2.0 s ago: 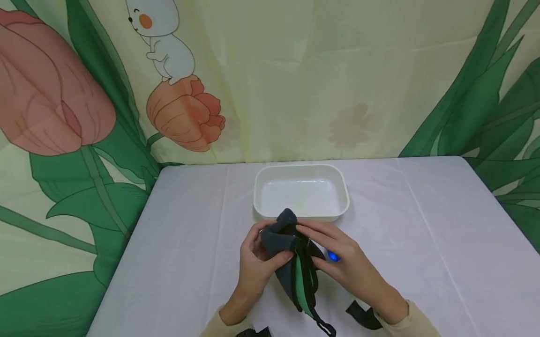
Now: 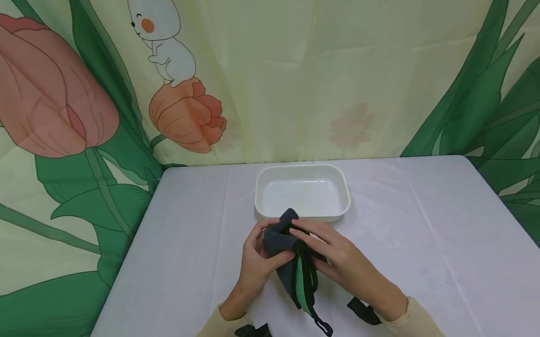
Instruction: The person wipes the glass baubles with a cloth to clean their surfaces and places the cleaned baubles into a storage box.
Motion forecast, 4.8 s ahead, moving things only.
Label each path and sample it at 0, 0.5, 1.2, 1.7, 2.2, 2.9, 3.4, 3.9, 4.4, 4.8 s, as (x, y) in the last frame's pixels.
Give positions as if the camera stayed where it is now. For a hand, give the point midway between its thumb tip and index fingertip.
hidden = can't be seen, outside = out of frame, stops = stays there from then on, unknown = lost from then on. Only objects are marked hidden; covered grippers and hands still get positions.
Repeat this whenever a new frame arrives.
dark grey and green cloth: (294, 262) (293, 261) (287, 262) (281, 263) (278, 268) (274, 272) stops
red glass bauble: (294, 233) (296, 235) (298, 237) (301, 231) (302, 222) (297, 209) (296, 201) stops
left hand: (290, 236) (290, 240) (285, 239) (278, 239) (276, 245) (271, 249) stops
right hand: (301, 246) (307, 243) (303, 240) (304, 234) (305, 225) (299, 211) (297, 201) stops

